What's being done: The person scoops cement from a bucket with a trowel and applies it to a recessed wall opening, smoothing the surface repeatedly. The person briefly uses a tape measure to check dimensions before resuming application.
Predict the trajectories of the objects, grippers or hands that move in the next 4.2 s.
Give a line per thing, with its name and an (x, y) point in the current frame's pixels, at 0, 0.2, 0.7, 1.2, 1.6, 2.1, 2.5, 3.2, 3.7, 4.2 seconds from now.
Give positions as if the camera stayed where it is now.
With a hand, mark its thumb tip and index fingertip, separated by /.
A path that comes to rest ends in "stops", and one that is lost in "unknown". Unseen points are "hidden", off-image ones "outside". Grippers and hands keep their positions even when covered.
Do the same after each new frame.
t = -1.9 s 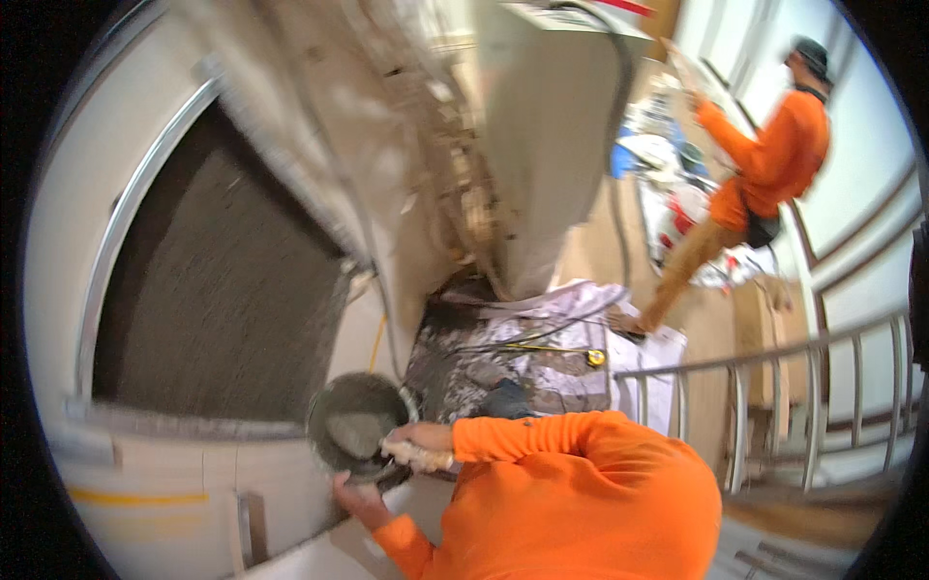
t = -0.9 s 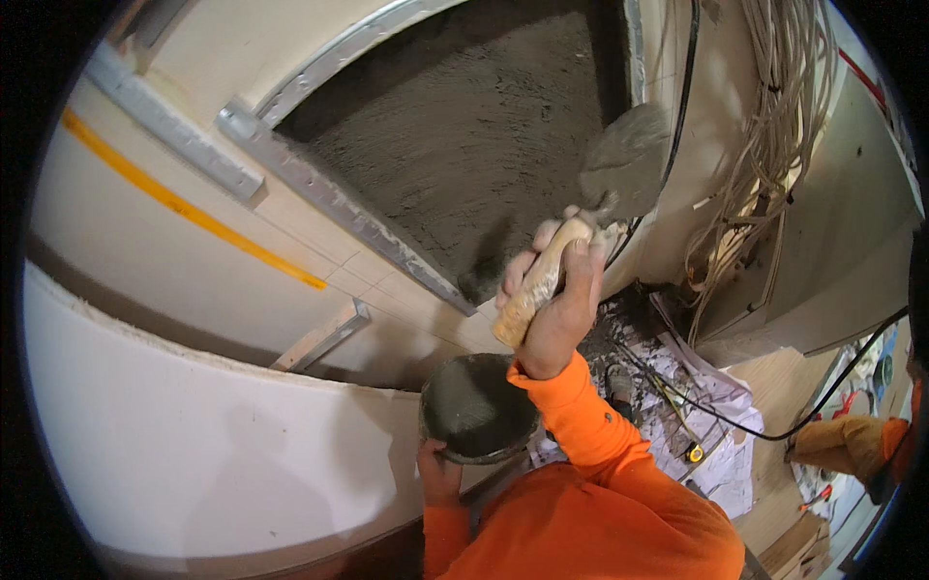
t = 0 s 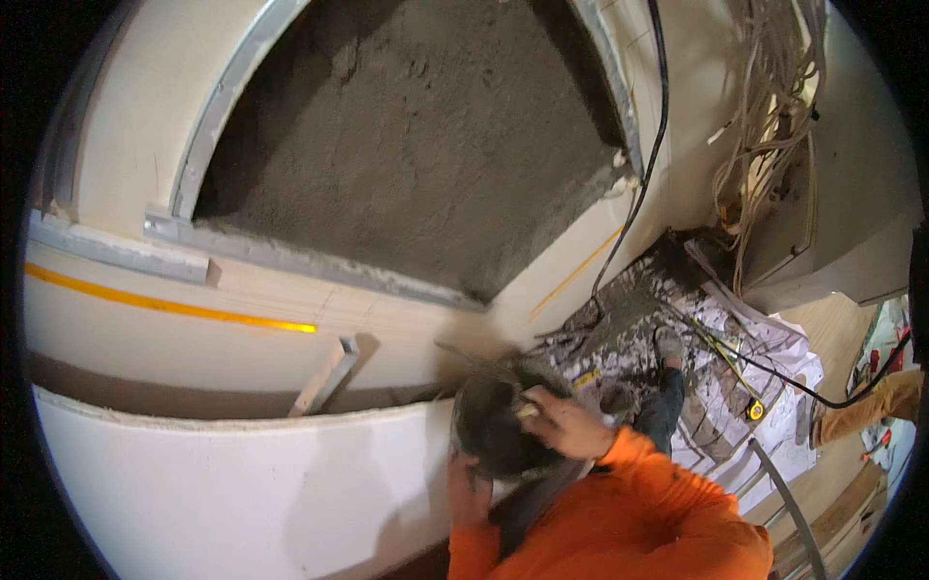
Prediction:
round cement bucket: (508, 420) (522, 398) (530, 381) (529, 369) (539, 364) (530, 372) (547, 394) (513, 351) (501, 433) (518, 435)
wooden-handled trowel: (504, 386) (560, 390) (545, 380) (542, 382) (552, 390) (560, 357) (568, 404) (565, 383) (695, 136) (464, 277)
left hand: (478, 458)/(470, 426) (485, 436)/(476, 397) (473, 419)/(465, 370) (472, 406)/(467, 349) (483, 399)/(475, 347) (496, 400)/(488, 354) (492, 419)/(499, 365) (471, 390)/(467, 362) (474, 463)/(469, 430) (488, 465)/(482, 436)
right hand: (526, 426)/(523, 402) (581, 425)/(582, 407) (569, 404)/(559, 370) (570, 407)/(561, 372) (568, 407)/(565, 375) (574, 388)/(578, 359) (568, 405)/(570, 419) (590, 384)/(553, 391) (600, 103)/(623, 76) (445, 279)/(433, 267)

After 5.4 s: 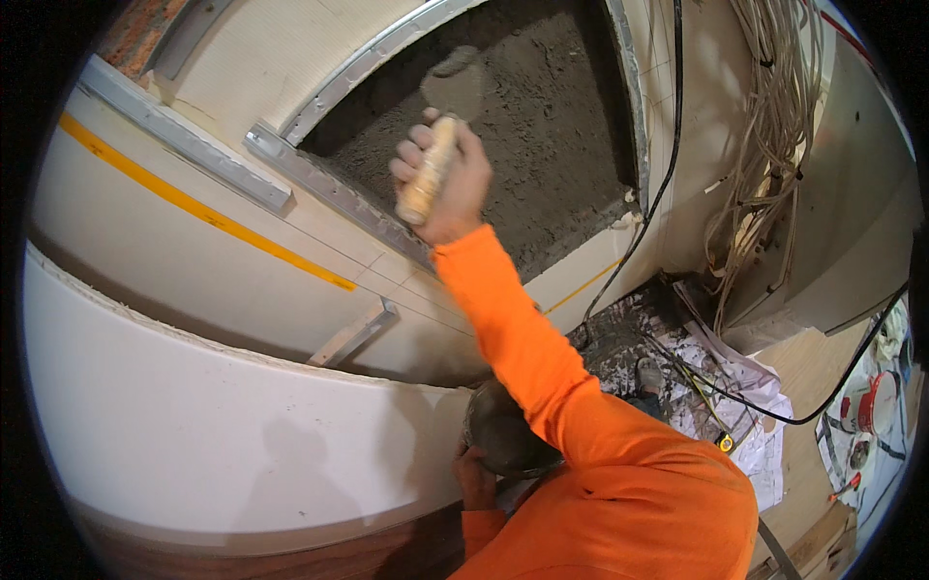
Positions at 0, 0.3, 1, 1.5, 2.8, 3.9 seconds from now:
round cement bucket: (511, 431) (523, 427) (532, 426) (544, 400) (580, 358) (575, 363)
wooden-handled trowel: (443, 123) (644, 196) (500, 364) (577, 208) (511, 93) (526, 41)
left hand: (485, 452)/(477, 425) (487, 453)/(482, 432) (503, 446)/(496, 430) (520, 428)/(505, 404) (576, 390)/(553, 383) (569, 402)/(549, 395)
right hand: (462, 121)/(435, 117) (653, 202)/(620, 183) (503, 394)/(509, 366) (586, 209)/(586, 194) (543, 92)/(541, 84) (547, 44)/(562, 56)

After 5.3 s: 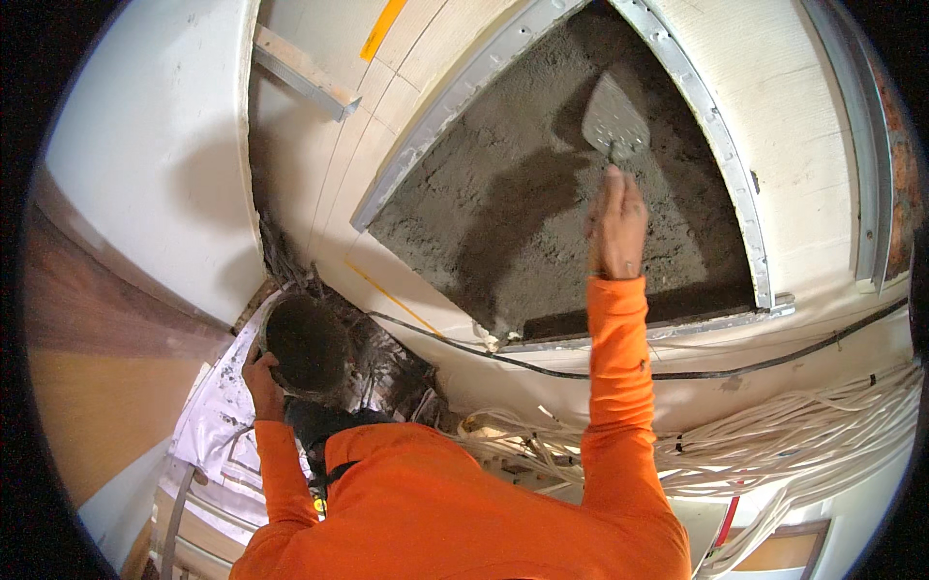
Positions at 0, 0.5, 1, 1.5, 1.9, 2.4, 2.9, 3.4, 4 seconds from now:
round cement bucket: (308, 344) (310, 338) (303, 360) (293, 361) (299, 357) (306, 351) (302, 354) (285, 353) (284, 363)
wooden-handled trowel: (614, 145) (531, 128) (480, 189) (566, 94) (579, 110) (515, 161) (505, 165) (603, 164) (498, 239)
left hand: (275, 358)/(266, 330) (278, 360)/(269, 334) (273, 383)/(260, 354) (264, 383)/(252, 355) (271, 377)/(256, 348) (274, 368)/(262, 340) (271, 375)/(260, 347) (255, 373)/(248, 341) (245, 382)/(242, 350)
right hand: (613, 168)/(604, 180) (521, 153)/(532, 166) (471, 215)/(489, 220) (557, 113)/(551, 128) (569, 132)/(556, 146) (515, 185)/(514, 193) (497, 190)/(509, 191) (596, 186)/(610, 188) (525, 207)/(495, 226)

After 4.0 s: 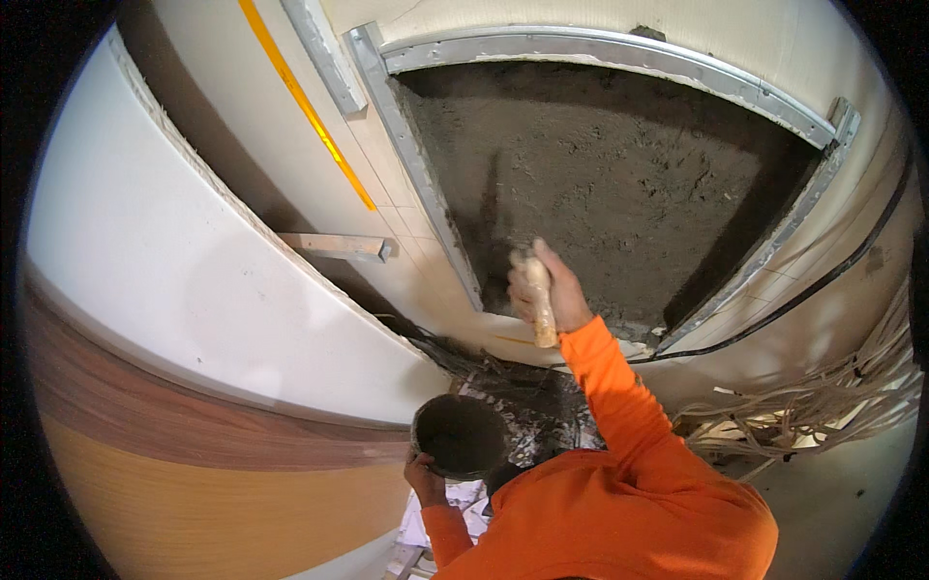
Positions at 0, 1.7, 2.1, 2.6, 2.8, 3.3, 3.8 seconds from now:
round cement bucket: (460, 436) (493, 419) (488, 417) (485, 413) (483, 411) (485, 386) (496, 350)
wooden-handled trowel: (531, 275) (533, 196) (595, 255) (647, 244) (541, 399) (647, 342) (543, 326)
left hand: (429, 459)/(423, 437) (463, 439)/(457, 419) (461, 440)/(451, 420) (461, 433)/(453, 423) (463, 437)/(456, 432) (473, 411)/(467, 406) (488, 372)/(486, 365)
right hand: (537, 236)/(522, 267) (541, 227)/(556, 221) (592, 263)/(606, 245) (642, 287)/(644, 289) (549, 411)/(555, 407) (621, 369)/(638, 357) (533, 356)/(551, 342)

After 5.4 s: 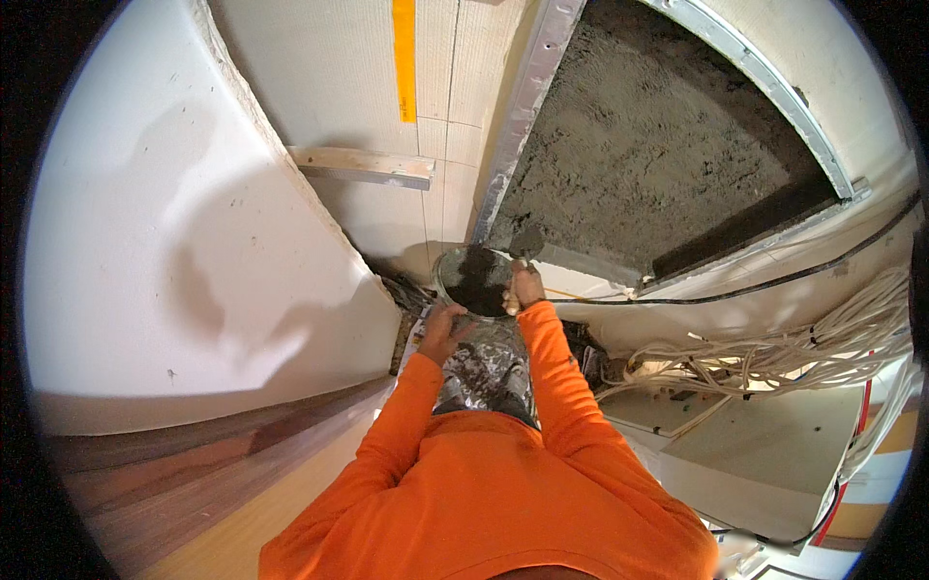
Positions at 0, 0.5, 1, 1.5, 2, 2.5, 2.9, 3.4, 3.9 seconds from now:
round cement bucket: (476, 281) (498, 281) (499, 289) (500, 284) (499, 286) (504, 286) (490, 313) (458, 378) (456, 387)
wooden-handled trowel: (523, 257) (522, 267) (566, 281) (518, 257) (531, 254) (531, 257) (522, 319) (467, 366) (460, 395)
left hand: (467, 319)/(463, 307) (483, 319)/(480, 309) (484, 321)/(475, 312) (480, 312)/(475, 302) (474, 310)/(470, 302) (475, 314)/(472, 304) (462, 326)/(458, 320) (423, 378)/(417, 360) (422, 389)/(417, 374)
right hand: (517, 262)/(515, 267) (516, 268)/(511, 278) (549, 296)/(557, 293) (505, 290)/(519, 273) (549, 289)/(550, 264) (539, 295)/(545, 270) (537, 353)/(538, 335) (466, 393)/(465, 373) (462, 415)/(466, 384)

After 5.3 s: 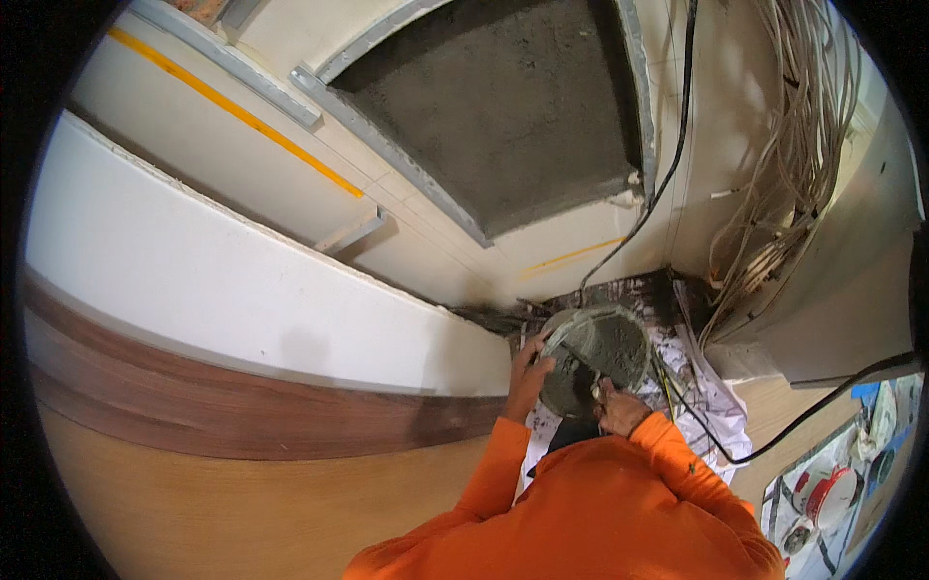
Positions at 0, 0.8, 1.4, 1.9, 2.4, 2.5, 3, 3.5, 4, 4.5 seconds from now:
round cement bucket: (589, 361) (595, 364) (577, 339) (545, 317) (517, 298) (514, 291) (482, 295) (484, 261) (489, 238) (523, 242)
wooden-handled trowel: (592, 386) (604, 379) (595, 362) (552, 347) (555, 307) (553, 305) (518, 313) (519, 293) (527, 223) (456, 53)
left hand: (549, 361)/(550, 346) (557, 360)/(558, 341) (558, 340)/(557, 332) (497, 316)/(494, 310) (483, 305)/(485, 292) (482, 296)/(484, 285) (451, 296)/(451, 288) (452, 266)/(456, 257) (440, 260)/(451, 248) (479, 266)/(488, 256)
right hand: (591, 413)/(589, 398) (617, 403)/(624, 384) (604, 373)/(611, 367) (572, 359)/(581, 349) (583, 304)/(590, 297) (576, 302)/(580, 295) (534, 316)/(540, 309) (537, 286)/(542, 277) (549, 237)/(545, 218) (479, 53)/(469, 65)

